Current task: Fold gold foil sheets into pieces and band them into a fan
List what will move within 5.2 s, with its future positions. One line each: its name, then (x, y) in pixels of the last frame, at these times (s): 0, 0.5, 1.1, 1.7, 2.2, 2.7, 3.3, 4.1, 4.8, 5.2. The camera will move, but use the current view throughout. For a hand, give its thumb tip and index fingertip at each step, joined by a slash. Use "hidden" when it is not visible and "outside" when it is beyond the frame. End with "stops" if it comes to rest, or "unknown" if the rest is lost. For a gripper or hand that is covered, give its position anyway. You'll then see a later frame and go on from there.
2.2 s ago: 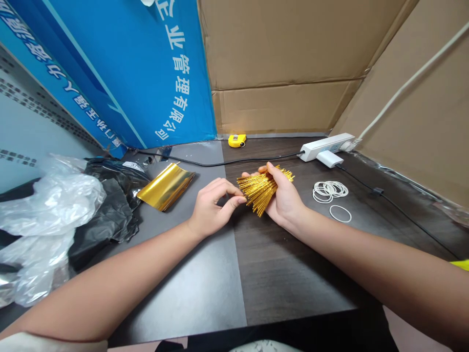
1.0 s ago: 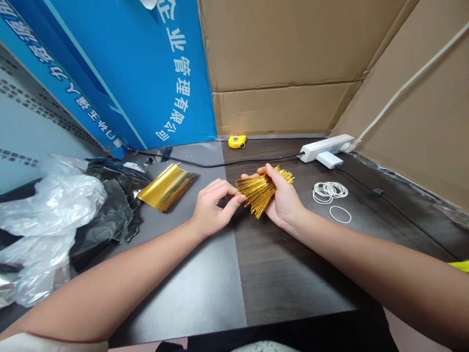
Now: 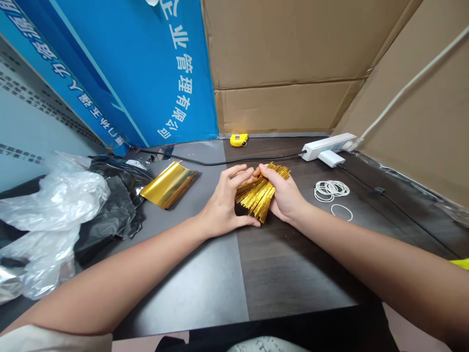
left hand: (264, 232)/(253, 169) (261, 232)/(261, 180) (259, 233)/(261, 183) (261, 232)/(261, 183) (255, 206)/(248, 203) (254, 204)/(252, 204) (250, 199)/(247, 199) (246, 200)/(251, 204) (256, 199)/(251, 168) (265, 212)/(253, 172)
right hand: (259, 165)/(257, 173) (251, 173)/(253, 176) (251, 171)/(251, 176) (253, 168)/(251, 176) (264, 158)/(264, 170) (263, 160)/(262, 171) stops

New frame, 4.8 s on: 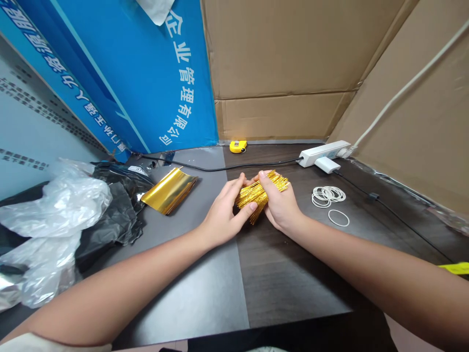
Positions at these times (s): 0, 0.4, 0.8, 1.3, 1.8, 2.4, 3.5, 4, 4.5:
pleated gold foil bundle: (262, 193) (262, 192) (261, 192) (260, 193) (259, 193) (259, 193) (260, 194) (263, 195) (262, 204)
left hand: (255, 205)/(251, 174) (264, 218)/(253, 178) (253, 209)/(251, 194) (256, 207)/(253, 191) (257, 199)/(244, 189) (253, 192)/(247, 191) (248, 189)/(256, 197) (250, 197)/(258, 199) (260, 203)/(248, 201)
right hand: (258, 171)/(259, 178) (260, 170)/(258, 182) (263, 168)/(256, 181) (260, 170)/(257, 183) (264, 168)/(260, 181) (262, 169)/(257, 181) (267, 165)/(258, 179) (262, 168)/(258, 182) (256, 176)/(256, 193)

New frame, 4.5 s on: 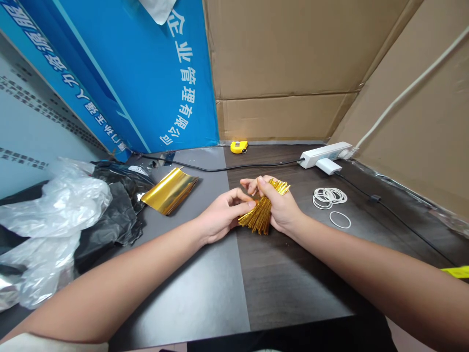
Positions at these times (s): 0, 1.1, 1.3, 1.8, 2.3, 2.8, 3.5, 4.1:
pleated gold foil bundle: (263, 205) (255, 205) (250, 202) (244, 201) (242, 201) (242, 200) (242, 203) (242, 205)
left hand: (262, 204)/(249, 202) (259, 211)/(257, 205) (244, 208)/(243, 203) (242, 209)/(243, 202) (245, 209)/(240, 199) (243, 209)/(234, 189) (239, 200)/(245, 197) (239, 199)/(242, 192)
right hand: (258, 177)/(257, 194) (261, 200)/(249, 193) (262, 210)/(245, 184) (241, 210)/(238, 199) (241, 208)/(241, 203) (243, 206)/(235, 192) (247, 204)/(243, 202) (247, 205)/(238, 199)

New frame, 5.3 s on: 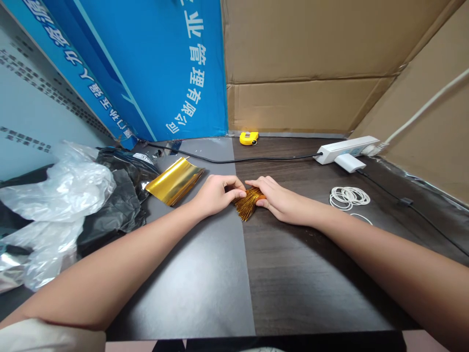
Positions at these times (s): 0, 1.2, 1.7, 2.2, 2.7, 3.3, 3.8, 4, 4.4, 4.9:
pleated gold foil bundle: (249, 200) (254, 195) (365, 132) (380, 134) (334, 178) (310, 202) (333, 193) (326, 195) (321, 194) (312, 192)
white rubber band: (361, 219) (361, 219) (361, 219) (362, 228) (293, 173) (293, 186) (297, 180) (292, 174) (291, 177) (303, 184)
left hand: (244, 192)/(242, 194) (250, 202)/(246, 197) (324, 208)/(320, 206) (351, 227)/(355, 236) (303, 170)/(281, 180) (311, 187)/(285, 192) (283, 162)/(272, 185) (267, 158)/(274, 168) (312, 188)/(309, 155) (331, 199)/(332, 164)
right hand: (256, 200)/(245, 189) (257, 198)/(257, 198) (370, 138)/(358, 134) (402, 132)/(366, 133) (352, 185)/(317, 176) (319, 211)/(303, 203) (347, 203)/(319, 194) (342, 203)/(313, 192) (337, 203)/(309, 194) (313, 198)/(302, 191)

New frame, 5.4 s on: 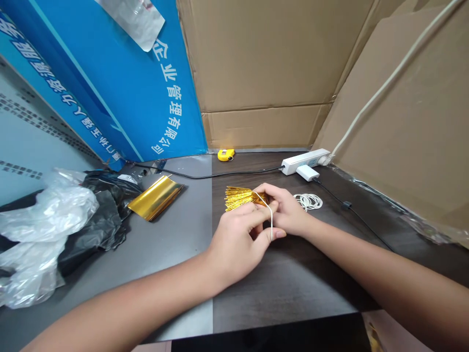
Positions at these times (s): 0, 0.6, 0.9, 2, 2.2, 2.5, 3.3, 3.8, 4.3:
pleated gold foil bundle: (248, 199) (255, 192) (255, 191) (258, 194) (256, 195) (257, 193) (274, 173) (268, 177) (262, 182)
white rubber band: (269, 211) (265, 197) (262, 194) (259, 193) (258, 194) (260, 196) (259, 190) (253, 190) (248, 188)
left hand: (281, 231)/(281, 210) (260, 215)/(267, 210) (252, 208)/(259, 209) (253, 206)/(252, 204) (251, 204)/(251, 205) (254, 211)/(253, 215) (241, 209)/(245, 220) (248, 197)/(248, 171) (231, 175)/(247, 181)
right hand: (257, 211)/(252, 204) (251, 201)/(258, 192) (252, 198)/(262, 187) (254, 196)/(255, 190) (251, 202)/(254, 194) (255, 195)/(257, 191) (273, 175)/(276, 170) (269, 177)/(268, 173) (262, 187)/(265, 180)

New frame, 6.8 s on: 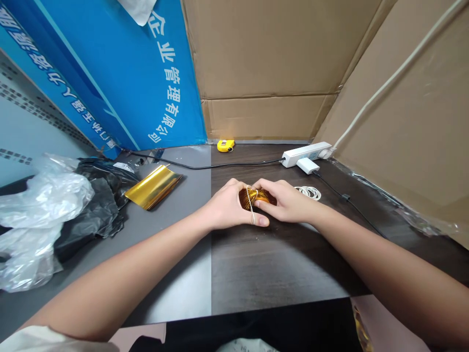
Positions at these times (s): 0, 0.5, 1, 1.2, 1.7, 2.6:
left hand: (271, 223)/(253, 199) (262, 213)/(253, 194) (250, 208)/(249, 199) (244, 205)/(247, 191) (248, 207)/(248, 195) (248, 203)/(248, 196)
right hand: (256, 202)/(252, 197) (252, 206)/(250, 202) (253, 206)/(256, 195) (253, 203)/(255, 188) (254, 202)/(250, 199) (249, 205)/(256, 202)

